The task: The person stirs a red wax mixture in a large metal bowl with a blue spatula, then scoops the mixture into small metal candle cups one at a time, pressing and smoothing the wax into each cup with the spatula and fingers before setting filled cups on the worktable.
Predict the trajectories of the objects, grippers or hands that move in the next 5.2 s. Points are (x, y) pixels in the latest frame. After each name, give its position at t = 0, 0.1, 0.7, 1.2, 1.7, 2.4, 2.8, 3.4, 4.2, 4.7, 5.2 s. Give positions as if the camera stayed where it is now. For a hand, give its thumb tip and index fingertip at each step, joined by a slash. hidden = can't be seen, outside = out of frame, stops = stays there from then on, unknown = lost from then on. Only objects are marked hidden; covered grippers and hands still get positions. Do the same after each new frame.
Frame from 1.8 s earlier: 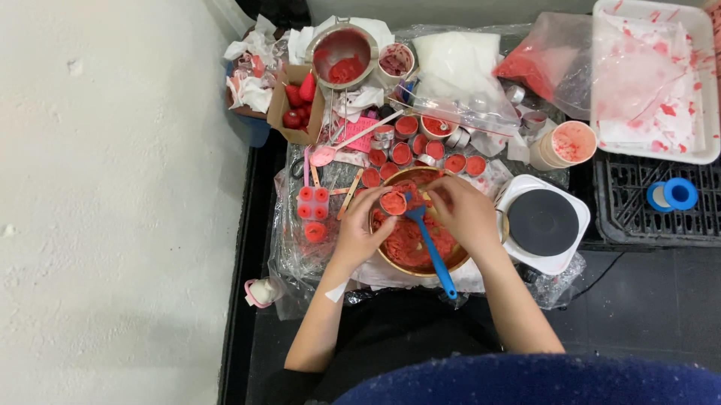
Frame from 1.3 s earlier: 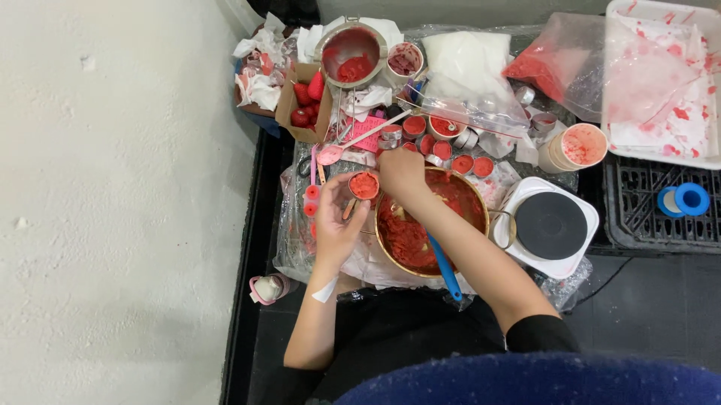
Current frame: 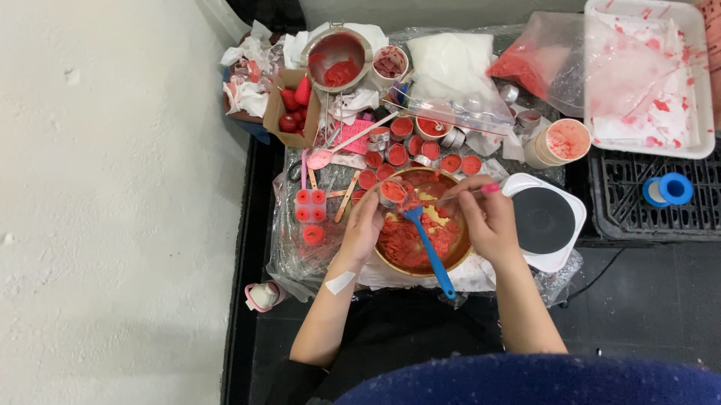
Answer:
small metal candle cup with red wax: (392, 194) (402, 199) (412, 218) (418, 219) (416, 209) (413, 215) (417, 222) (409, 208) (405, 207) (410, 209) (410, 210)
thin metal tool with pink end: (466, 194) (459, 200) (451, 200) (452, 204) (474, 206) (459, 211) (455, 214) (474, 217) (450, 210) stops
left hand: (373, 194)/(392, 179) (381, 197)/(400, 188) (396, 209)/(416, 207) (405, 213)/(419, 206) (410, 216)/(416, 194) (401, 212)/(416, 201) (411, 222)/(423, 212) (406, 225)/(397, 197) (408, 226)/(390, 197) (408, 227)/(396, 191) (408, 226)/(396, 193)
right hand: (466, 191)/(459, 189) (460, 197)/(452, 197) (452, 200)/(445, 203) (454, 203)/(447, 207) (479, 202)/(471, 204) (459, 212)/(451, 213) (456, 212)/(451, 216) (471, 216)/(460, 214) (442, 212)/(434, 202) (445, 213)/(436, 205) (448, 215)/(439, 205)

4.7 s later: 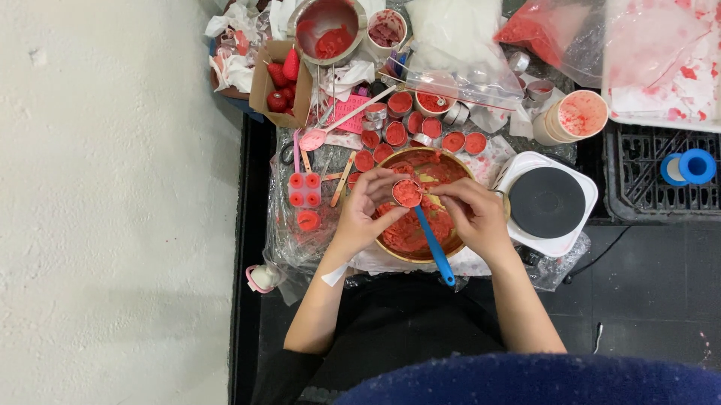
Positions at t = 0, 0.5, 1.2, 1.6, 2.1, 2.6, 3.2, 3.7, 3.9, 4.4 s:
small metal candle cup with red wax: (407, 194) (407, 194) (406, 184) (405, 185) (400, 183) (388, 189) (390, 193) (387, 191) (392, 195) (397, 196)
thin metal tool with pink end: (448, 196) (448, 196) (443, 205) (440, 201) (454, 199) (459, 196) (440, 198) (439, 198) (433, 196) (432, 198)
left hand: (405, 212)/(392, 174) (405, 212)/(391, 177) (411, 199)/(384, 177) (413, 198)/(385, 181) (408, 195)/(381, 177) (398, 203)/(366, 175) (396, 209)/(367, 176) (379, 201)/(385, 175) (391, 211)/(390, 179) (404, 214)/(395, 181)
right hand: (445, 198)/(435, 190) (447, 200)/(438, 190) (436, 204)/(429, 196) (435, 202)/(427, 192) (445, 204)/(437, 197) (446, 192)/(448, 188) (437, 201)/(430, 191) (440, 204)/(433, 193) (439, 207)/(437, 197) (421, 209)/(420, 205)

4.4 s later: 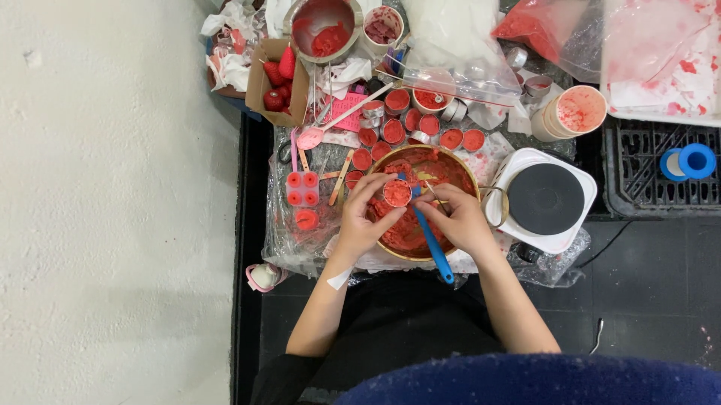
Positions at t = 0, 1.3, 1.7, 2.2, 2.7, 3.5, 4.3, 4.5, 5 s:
right hand: (420, 207)/(419, 202) (441, 174)/(420, 176) (461, 175)/(452, 176) (449, 174)/(427, 179) (447, 172)/(425, 176) (444, 183)/(418, 177) (424, 194)/(420, 183) (422, 197)/(415, 185) (425, 196)/(423, 186)

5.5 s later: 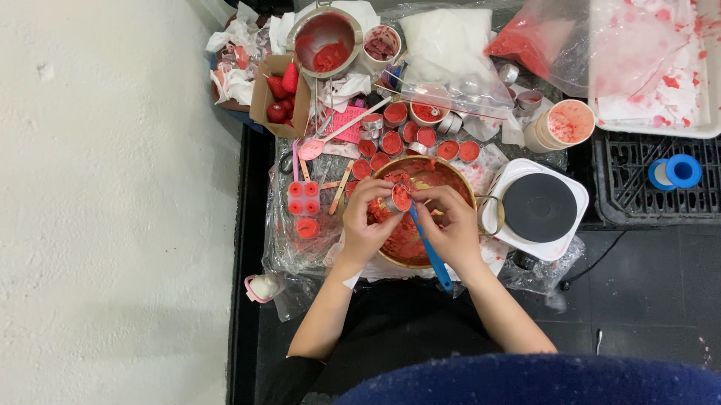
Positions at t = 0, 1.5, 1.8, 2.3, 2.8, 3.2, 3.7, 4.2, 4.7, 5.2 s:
thin metal tool with pink end: (430, 201) (428, 199) (431, 202) (428, 205) (428, 207) (428, 208) (431, 208) (427, 211) (419, 215) (423, 215)
left hand: (404, 209)/(386, 191) (389, 209)/(392, 182) (384, 206)/(390, 182) (377, 204)/(391, 187) (381, 207)/(390, 185) (385, 208)/(392, 185) (397, 219)/(391, 186) (405, 221)/(384, 196) (408, 217)/(386, 196) (410, 218)/(388, 200)
right hand: (417, 206)/(415, 195) (427, 206)/(430, 191) (431, 209)/(432, 195) (426, 214)/(427, 197) (422, 215)/(424, 199) (423, 215)/(425, 200) (424, 213)/(428, 200) (422, 215)/(426, 202) (418, 219)/(422, 209) (421, 220)/(424, 209)

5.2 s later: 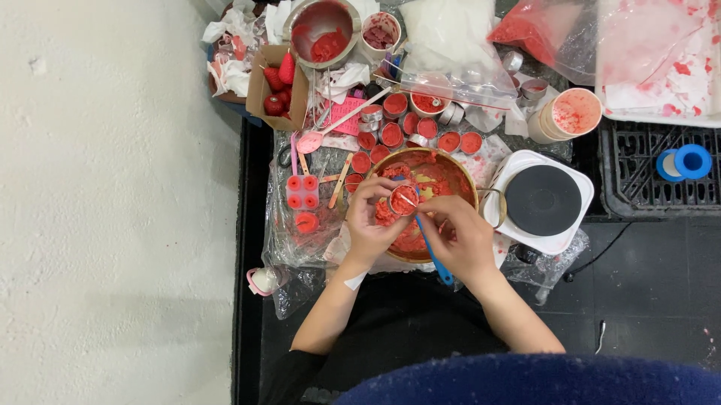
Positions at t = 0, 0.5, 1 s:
thin metal tool with pink end: (425, 210) (445, 204) (444, 197)
right hand: (423, 215)/(426, 204) (445, 206)/(453, 192) (445, 201)/(450, 186)

